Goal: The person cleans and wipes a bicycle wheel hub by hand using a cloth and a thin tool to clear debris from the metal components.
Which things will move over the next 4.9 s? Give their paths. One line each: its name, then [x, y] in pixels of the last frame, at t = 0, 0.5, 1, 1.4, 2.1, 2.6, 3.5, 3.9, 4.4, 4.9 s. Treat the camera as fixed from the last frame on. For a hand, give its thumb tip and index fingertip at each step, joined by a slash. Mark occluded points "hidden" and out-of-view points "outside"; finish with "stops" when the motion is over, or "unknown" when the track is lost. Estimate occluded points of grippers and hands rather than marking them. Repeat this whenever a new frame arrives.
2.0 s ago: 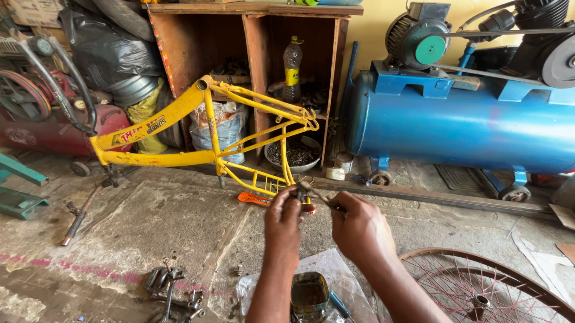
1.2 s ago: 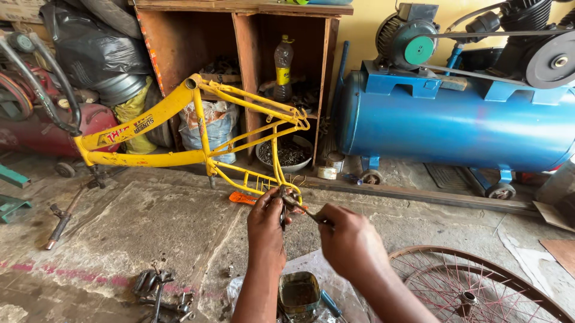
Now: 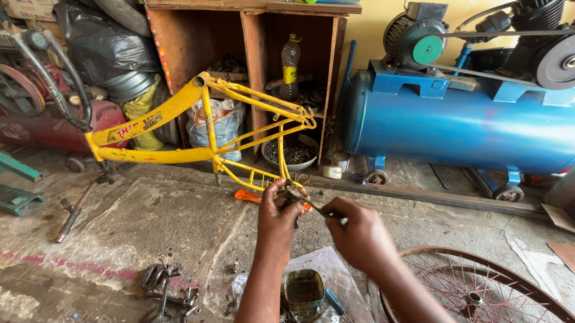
dark metal brake caliper: [289, 196] [289, 196] [297, 200] [291, 215] [292, 220] [265, 218] [299, 217] [300, 218] [295, 220] [294, 224]
thin cleaning brush: [314, 206] [315, 212] [323, 200] [344, 252] [318, 281] [334, 218] [329, 219] [333, 217] [335, 234] [315, 238]
left hand: [298, 209]/[282, 184] [295, 203]/[287, 180] [301, 213]/[291, 187] [303, 216]/[298, 204] [287, 210]/[288, 213] [242, 212]/[258, 204] [275, 198]/[297, 196] [277, 198]/[301, 200] [274, 204]/[295, 205] [275, 206]/[294, 208]
right hand: [330, 218]/[326, 219] [327, 219]/[321, 220] [337, 208]/[331, 205] [349, 256]/[345, 253] [325, 289]/[324, 282] [350, 237]/[346, 230] [347, 232]/[340, 227] [347, 227]/[341, 219] [337, 239]/[330, 236] [335, 250]/[331, 244]

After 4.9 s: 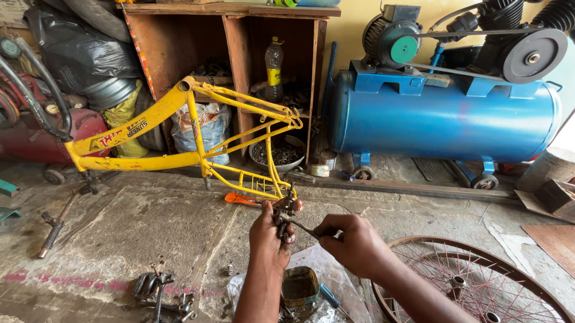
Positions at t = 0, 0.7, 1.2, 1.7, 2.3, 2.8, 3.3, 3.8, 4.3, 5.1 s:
dark metal brake caliper: [285, 218] [291, 210] [284, 206] [287, 212] [283, 212] [289, 211] [293, 213] [291, 202] [294, 194] [303, 198]
thin cleaning brush: [305, 230] [320, 207] [343, 189] [341, 189] [340, 188] [345, 190] [336, 194] [341, 193] [336, 191] [332, 193]
left hand: [265, 202]/[284, 204] [265, 198]/[287, 194] [268, 202]/[279, 205] [276, 203]/[283, 199] [272, 201]/[281, 196] [278, 202]/[285, 197] [283, 202]/[290, 200] [277, 197]/[281, 198] [297, 203]/[286, 175] [306, 202]/[301, 178]
right hand: [324, 240]/[321, 234] [333, 214]/[330, 214] [365, 208]/[360, 200] [359, 202]/[353, 192] [360, 202]/[354, 193] [354, 200]/[348, 192] [350, 198]/[345, 192] [357, 197]/[352, 187] [358, 201]/[353, 192] [361, 193]/[354, 197]

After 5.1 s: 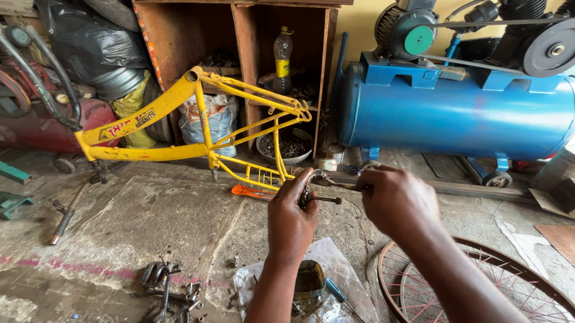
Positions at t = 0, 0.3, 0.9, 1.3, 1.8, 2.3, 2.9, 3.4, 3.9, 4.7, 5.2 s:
dark metal brake caliper: [312, 189] [312, 192] [300, 202] [304, 209] [283, 197] [281, 193] [312, 196] [312, 195] [304, 201] [331, 188] [294, 185]
thin cleaning brush: [341, 185] [339, 186] [347, 179] [325, 191] [328, 251] [333, 212] [332, 185] [334, 182] [332, 189] [354, 147] [338, 150]
left hand: [315, 193]/[311, 169] [317, 194]/[311, 172] [296, 202]/[287, 183] [297, 200]/[301, 190] [249, 186]/[265, 180] [236, 186]/[262, 181] [277, 177]/[302, 170] [281, 177]/[298, 173] [303, 185]/[297, 174] [317, 198]/[306, 175] [288, 182]/[288, 183]
right hand: [372, 186]/[364, 189] [367, 190]/[361, 191] [364, 186]/[360, 179] [341, 197]/[339, 193] [344, 247]/[337, 241] [348, 216]/[341, 208] [349, 195]/[345, 189] [354, 189]/[351, 190] [353, 198]/[350, 196] [339, 179]/[339, 187] [356, 168]/[348, 173]

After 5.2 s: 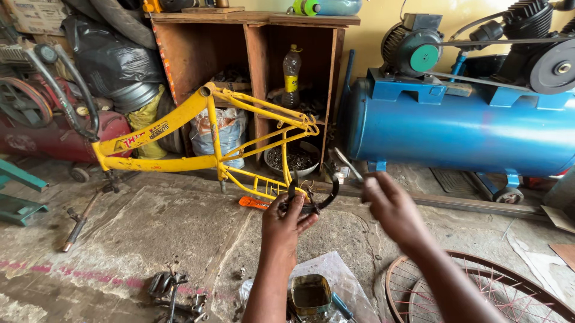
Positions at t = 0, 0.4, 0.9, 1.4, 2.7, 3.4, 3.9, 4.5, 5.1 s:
dark metal brake caliper: [312, 201] [311, 197] [314, 191] [313, 192] [268, 294] [257, 283] stops
thin cleaning brush: [350, 167] [360, 193] [322, 208] [334, 214] [342, 214] [309, 233] [307, 234] [324, 222] [496, 321]
left hand: [302, 197]/[302, 199] [300, 198]/[302, 199] [300, 196]/[304, 199] [297, 199]/[297, 196] [271, 300]/[271, 302] [282, 264]/[269, 255] [255, 258]/[247, 254] [296, 231]/[290, 227] [329, 254]/[325, 251]
right hand: [368, 185]/[361, 190] [374, 200]/[377, 213] [336, 215]/[343, 221] [338, 216]/[344, 227] [356, 224]/[366, 228] [320, 243]/[328, 245] [319, 243]/[325, 243] [340, 231]/[342, 229] outside

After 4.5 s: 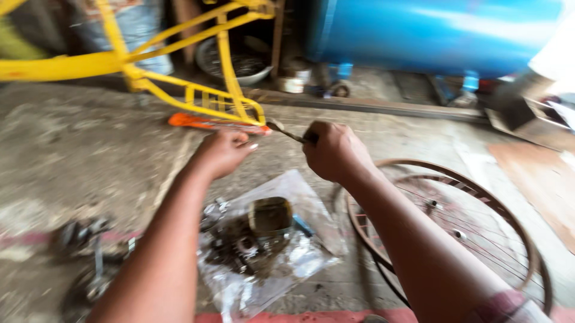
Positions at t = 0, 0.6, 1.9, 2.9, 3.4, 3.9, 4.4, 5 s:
thin cleaning brush: [290, 135] [451, 216] [346, 146] [301, 209] [285, 210] [294, 218] [304, 225] [291, 208]
rusty spoked bicycle wheel: [438, 224] [438, 224] [253, 165] [258, 220] [262, 223] [268, 226] [273, 228] [273, 222]
left hand: [252, 149]/[243, 144] [294, 172]/[289, 169] [206, 184]/[192, 178] [206, 250]/[203, 257] [212, 268]/[211, 270] [219, 284]/[216, 284] [248, 242]/[221, 234] [282, 225]/[265, 191]
right hand: [312, 145]/[315, 143] [446, 230]/[460, 236] [329, 177]/[340, 174] [320, 212]/[315, 209] [290, 212]/[288, 213] [306, 217]/[307, 221] [311, 231]/[305, 221] [305, 226]/[299, 213]

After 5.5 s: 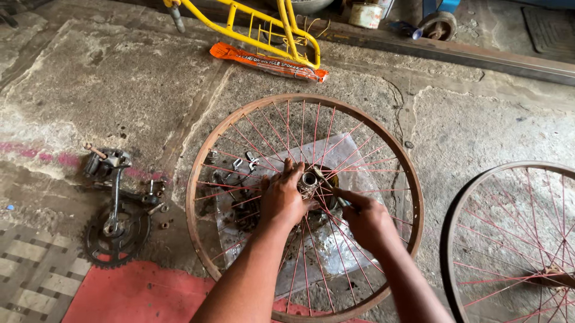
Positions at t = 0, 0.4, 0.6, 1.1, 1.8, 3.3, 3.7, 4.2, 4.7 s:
thin cleaning brush: [327, 183] [332, 191] [324, 182] [335, 177] [332, 171] [330, 189] [330, 182] [323, 193] [324, 177]
left hand: [314, 204]/[300, 161] [313, 206]/[297, 160] [313, 206]/[296, 161] [313, 205]/[290, 155] [321, 206]/[292, 151] [325, 198]/[291, 160] [322, 211]/[305, 155] [322, 201]/[303, 162] [323, 205]/[306, 162]
right hand: [347, 211]/[338, 189] [350, 201]/[338, 191] [346, 193]/[332, 183] [355, 177]/[341, 174] [355, 170]/[348, 174] [340, 206]/[331, 187] [339, 200]/[332, 181] [329, 214]/[324, 190] [336, 202]/[328, 181]

